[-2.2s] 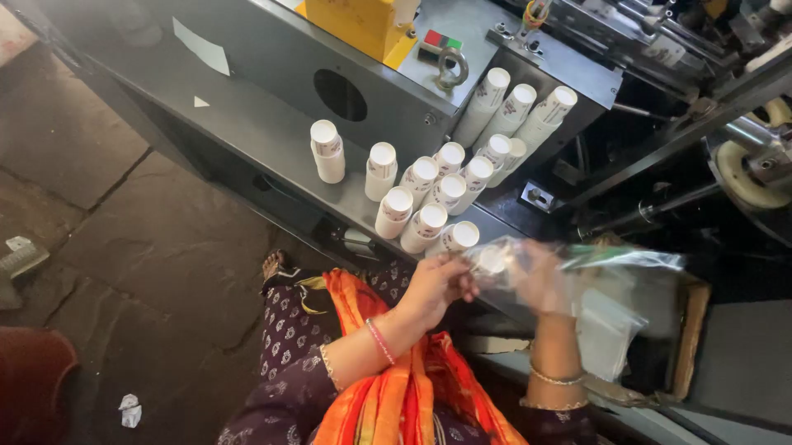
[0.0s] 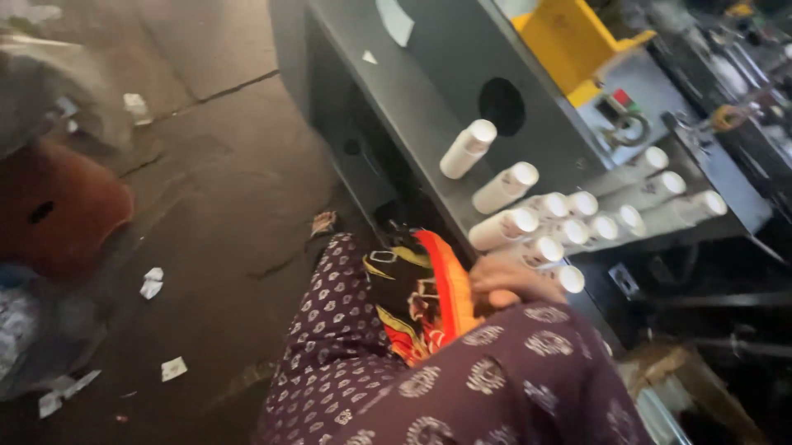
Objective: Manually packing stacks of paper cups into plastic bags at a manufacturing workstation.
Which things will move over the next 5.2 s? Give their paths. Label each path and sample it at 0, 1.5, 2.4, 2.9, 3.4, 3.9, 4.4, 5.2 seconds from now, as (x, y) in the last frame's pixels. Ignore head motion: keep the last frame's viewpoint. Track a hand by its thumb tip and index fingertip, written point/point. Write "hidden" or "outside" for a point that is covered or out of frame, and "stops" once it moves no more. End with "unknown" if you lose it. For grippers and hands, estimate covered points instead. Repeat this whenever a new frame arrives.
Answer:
clear plastic bag: hidden (656, 376) (733, 409) (548, 348) (505, 353) (498, 341) (535, 385) (585, 372)
stack of paper cups: (592, 232) (592, 232) (592, 232) (592, 232) (603, 227) (574, 301) (599, 311) (599, 311)
right hand: (499, 311)/(478, 288) (696, 357)/(682, 354) (766, 420)/(757, 420) (599, 362)/(599, 359) (604, 236)/(619, 231) (578, 316)/(598, 310) (547, 381)/(549, 365) (609, 341)/(606, 342)

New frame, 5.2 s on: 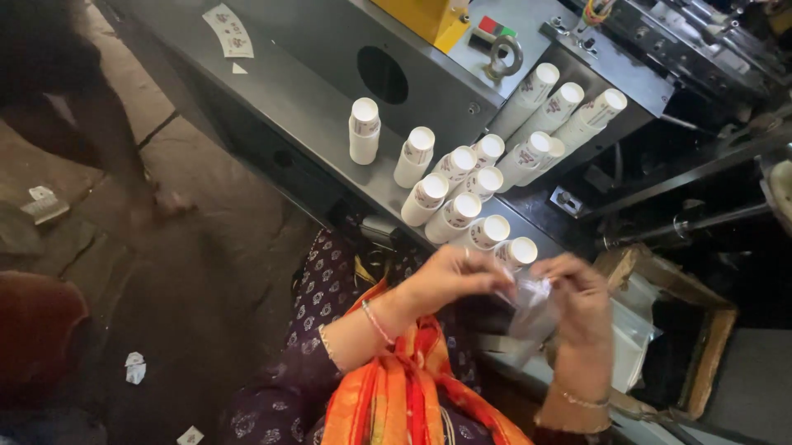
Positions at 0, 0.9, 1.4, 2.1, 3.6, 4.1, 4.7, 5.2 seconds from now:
clear plastic bag: (530, 315) (499, 349) (594, 418) hidden hidden hidden hidden hidden
stack of paper cups: (511, 256) (481, 365) (592, 420) hidden hidden hidden hidden hidden
clear plastic bag: hidden hidden hidden hidden (468, 364) (503, 359) (494, 372) (490, 387)
stack of paper cups: (523, 158) (523, 158) (523, 158) (523, 158) (506, 263) (512, 268) stops
left hand: (499, 291)/(509, 290) (502, 317)/(515, 300) (506, 329)/(510, 324) (482, 302)/(481, 305) (472, 331)/(459, 327) (489, 329)/(509, 321) (487, 309)/(479, 320) (491, 348)/(487, 340)
right hand: (548, 277)/(545, 278) (551, 307)/(550, 306) (602, 411)/(616, 404) (621, 308)/(624, 303) (517, 268)/(536, 250) (503, 332)/(511, 307) (521, 320)/(506, 327) (498, 307)/(497, 307)

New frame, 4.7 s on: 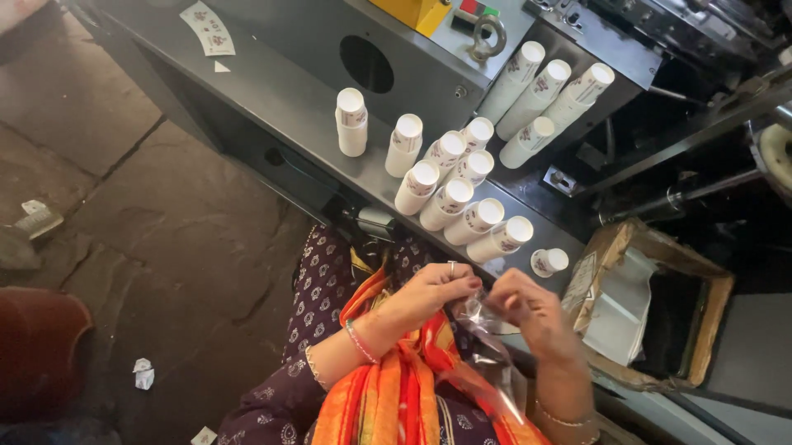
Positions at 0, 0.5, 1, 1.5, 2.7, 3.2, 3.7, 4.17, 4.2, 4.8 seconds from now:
clear plastic bag: (489, 346) (487, 362) (483, 253) (507, 328) hidden hidden hidden hidden hidden hidden
stack of paper cups: (499, 240) (499, 240) (499, 258) (507, 340) hidden hidden hidden hidden hidden hidden
long stack of paper cups: hidden hidden hidden hidden hidden hidden hidden (475, 232) (483, 234) (507, 213)
left hand: (476, 285)/(470, 297) (483, 323)/(479, 316) (473, 255)/(474, 254) (503, 250)/(507, 243) (488, 244)/(484, 246) (490, 231)/(489, 230) (497, 222)/(498, 225) (415, 182)/(424, 176) (423, 197)/(425, 187) (466, 242)/(454, 213)
right hand: (511, 292)/(497, 301) (489, 282)/(488, 283) (498, 245)/(497, 240) (517, 278)/(514, 270) outside unknown

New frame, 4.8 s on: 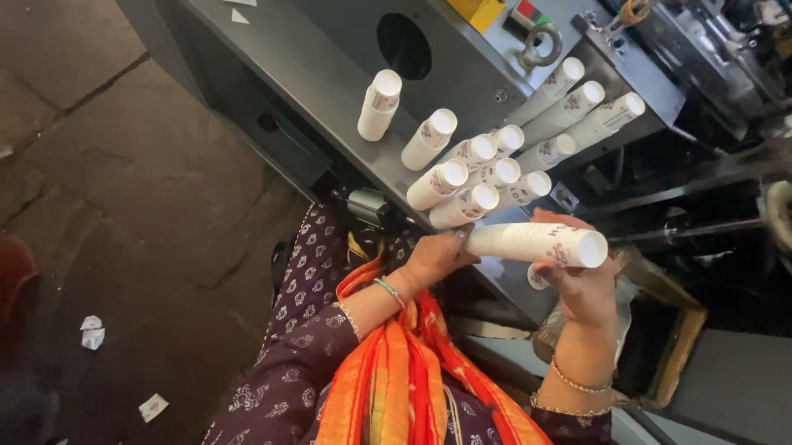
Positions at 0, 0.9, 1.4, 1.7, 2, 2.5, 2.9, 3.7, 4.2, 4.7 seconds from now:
long stack of paper cups: (532, 244) (531, 231) (529, 237) (484, 229) (484, 229) (484, 229) (484, 229) (484, 229) (488, 235) (507, 215)
stack of paper cups: hidden hidden hidden (580, 284) (504, 261) (507, 252) (514, 251) (508, 256) (515, 258) (530, 231)
short stack of paper cups: (546, 153) (546, 153) (546, 153) (546, 153) (546, 153) (546, 153) (546, 153) (556, 155) (537, 182) (676, 99)
tall stack of paper cups: (600, 125) (600, 125) (600, 125) (600, 125) (600, 125) (600, 125) (600, 125) (600, 125) (600, 125) (582, 144)
left hand: (476, 260)/(470, 229) (465, 249)/(486, 236) (470, 256)/(485, 248) (442, 250)/(450, 242) (430, 230)/(430, 225) (464, 261)/(478, 250) (480, 269)/(503, 256) (465, 275)/(461, 271) (484, 275)/(470, 269) (491, 250)/(481, 254)
right hand: (532, 267)/(550, 221) (513, 248)/(538, 214) (514, 251)/(529, 220) (531, 283)/(559, 248) (478, 272)/(498, 257) (509, 270)/(531, 241) (513, 257)/(541, 241) (563, 150)/(590, 143) (526, 184)/(544, 175) (635, 108)/(690, 87)

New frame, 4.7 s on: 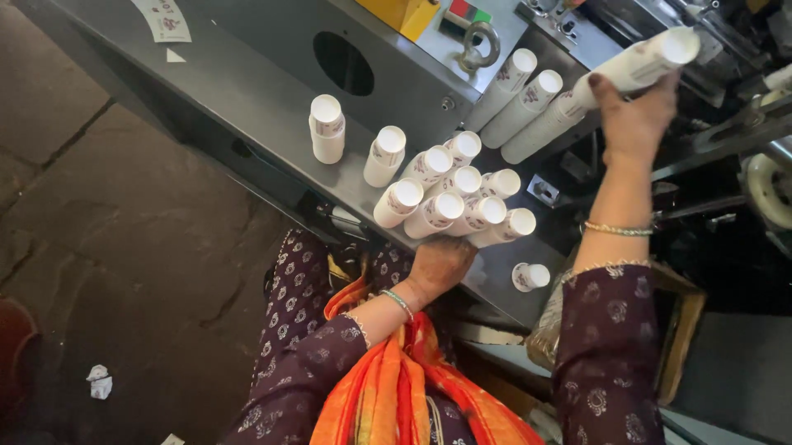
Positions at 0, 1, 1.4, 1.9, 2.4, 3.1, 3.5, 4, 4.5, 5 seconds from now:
long stack of paper cups: (475, 216) (481, 197) stops
tall stack of paper cups: (547, 127) (551, 272) (514, 251) (509, 225) (510, 226) (454, 227) stops
stack of paper cups: hidden hidden hidden hidden hidden (495, 259) (495, 251) (501, 250) (479, 248) (479, 248)
single printed paper cup: (530, 277) (530, 277) (530, 277) (530, 277) (530, 277) (530, 277) (530, 277) (530, 277) (530, 277) (548, 260)
left hand: (472, 250)/(463, 256) (491, 288)/(494, 261) (444, 258)/(435, 239) (451, 239)/(443, 247) (455, 242)/(452, 254) (446, 265)/(434, 270) (466, 261)/(447, 269) (479, 263)/(465, 272) (449, 281)/(437, 283) (460, 288)/(456, 292)
right hand: (595, 82)/(649, 50) (545, 301)/(546, 255) (480, 262)/(495, 230) (477, 245)/(500, 206) (473, 247)/(497, 210) (463, 275)/(479, 254) (484, 273)/(495, 246) (501, 262)/(520, 233) (541, 224)/(557, 212) (556, 265)/(564, 258)

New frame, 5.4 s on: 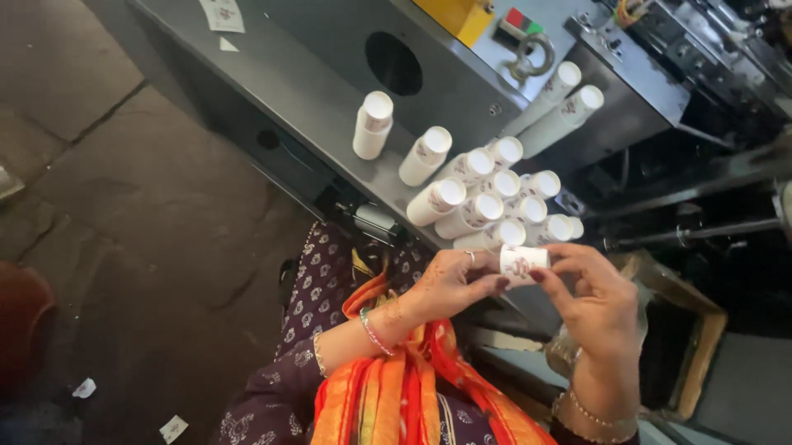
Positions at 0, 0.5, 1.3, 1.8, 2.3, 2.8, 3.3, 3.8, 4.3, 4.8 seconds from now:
stack of paper cups: (510, 257) (510, 257) (510, 257) (510, 257) (510, 257) (510, 257) (510, 257) (510, 257) (478, 333) (464, 357)
single printed paper cup: (523, 265) (480, 33) (505, 32) stops
clear plastic bag: hidden hidden (611, 280) (623, 285) (589, 331) (521, 350) (507, 354) (538, 264) (475, 326) (463, 353)
left hand: (501, 281)/(507, 274) (444, 253)/(446, 248) (482, 298)/(485, 293) (498, 310)/(499, 305) (565, 321)/(557, 302) (531, 314)/(546, 305) (511, 338)/(501, 334) (495, 256)/(503, 257) (487, 265)/(490, 257) (512, 358)/(513, 330)
right hand: (540, 270)/(553, 266) (488, 41)/(497, 28) (597, 297)/(600, 292) (603, 299)/(603, 293) (635, 340)/(631, 341) (541, 325)/(539, 313) (507, 311)/(506, 313) (549, 259)/(553, 250) (509, 281)/(509, 277) (516, 341)/(529, 329)

